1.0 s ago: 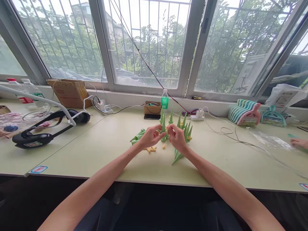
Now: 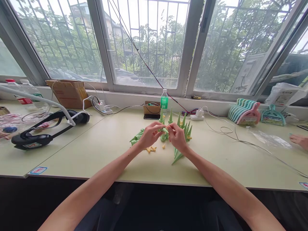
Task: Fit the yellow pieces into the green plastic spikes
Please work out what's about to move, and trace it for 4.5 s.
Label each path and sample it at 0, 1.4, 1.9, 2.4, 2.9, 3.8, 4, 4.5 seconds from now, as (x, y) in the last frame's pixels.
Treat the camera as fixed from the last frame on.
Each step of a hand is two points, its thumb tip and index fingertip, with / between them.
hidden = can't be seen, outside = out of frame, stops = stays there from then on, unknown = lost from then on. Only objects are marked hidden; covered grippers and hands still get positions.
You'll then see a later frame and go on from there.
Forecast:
green plastic spike: (165, 130) (164, 127) (164, 128) (163, 128) (163, 130) (163, 124) stops
left hand: (164, 132)/(167, 128) (166, 132)/(161, 132) (165, 133)/(164, 129) (157, 122)/(157, 135) (161, 125)/(160, 138) (165, 130)/(162, 133) (165, 131)/(163, 131) (165, 132)/(165, 129)

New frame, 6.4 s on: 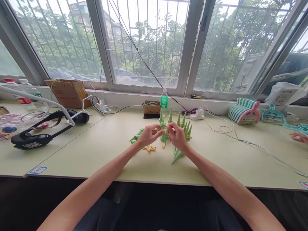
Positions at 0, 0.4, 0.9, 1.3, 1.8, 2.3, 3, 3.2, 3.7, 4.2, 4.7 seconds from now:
left hand: (166, 132)/(160, 134) (166, 133)/(160, 130) (163, 132)/(163, 129) (163, 130)/(159, 127) (163, 124)/(162, 135) (163, 126)/(160, 134) (163, 128)/(162, 130) (164, 128)/(163, 129) (164, 128)/(165, 129) (160, 122)/(156, 138) (162, 125)/(161, 139)

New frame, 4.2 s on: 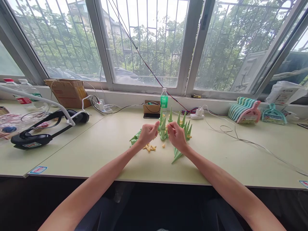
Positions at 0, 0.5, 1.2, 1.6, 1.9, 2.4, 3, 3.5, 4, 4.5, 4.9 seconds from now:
left hand: (160, 122)/(155, 138) (161, 124)/(161, 138) (162, 127)/(162, 138) (164, 130)/(158, 137) (164, 132)/(162, 133) (165, 133)/(163, 132) (164, 131)/(165, 126) (162, 131)/(166, 127) (163, 130)/(164, 126) (160, 122)/(159, 125) (164, 125)/(162, 132)

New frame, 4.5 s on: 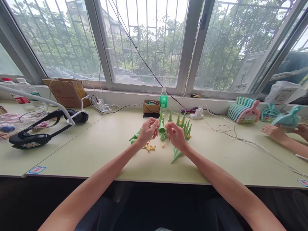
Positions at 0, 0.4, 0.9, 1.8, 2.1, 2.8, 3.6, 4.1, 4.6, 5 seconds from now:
left hand: (160, 121)/(158, 125) (163, 125)/(161, 132) (162, 126)/(161, 131) (164, 130)/(162, 127) (164, 130)/(162, 128) (163, 131)/(163, 129) (164, 131)/(163, 129) (161, 123)/(160, 123) (166, 127)/(165, 129) (166, 131)/(165, 127)

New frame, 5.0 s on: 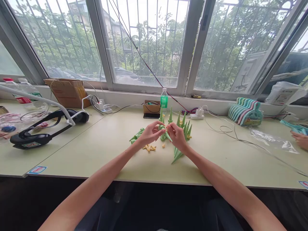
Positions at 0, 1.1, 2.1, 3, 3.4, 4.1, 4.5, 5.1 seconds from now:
green plastic spike: (167, 133) (165, 129) (164, 128) (163, 129) (164, 130) (163, 127) stops
left hand: (166, 131)/(165, 127) (164, 127)/(162, 124) (162, 123)/(161, 144) (162, 124)/(165, 140) (163, 125)/(164, 141) (167, 134)/(163, 136) (167, 134)/(165, 129) (166, 134)/(167, 127)

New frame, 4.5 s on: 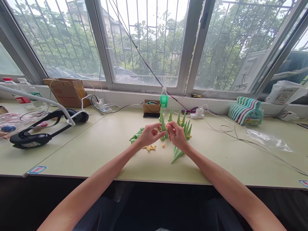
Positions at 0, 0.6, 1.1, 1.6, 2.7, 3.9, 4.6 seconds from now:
green plastic spike: (163, 125) (164, 126) (166, 127) (167, 126) (165, 131) (164, 127) (165, 129)
left hand: (167, 134)/(165, 129) (166, 133)/(166, 126) (165, 133)/(167, 125) (164, 125)/(162, 128) (166, 130)/(160, 136) (166, 132)/(165, 128) (164, 132)/(167, 127)

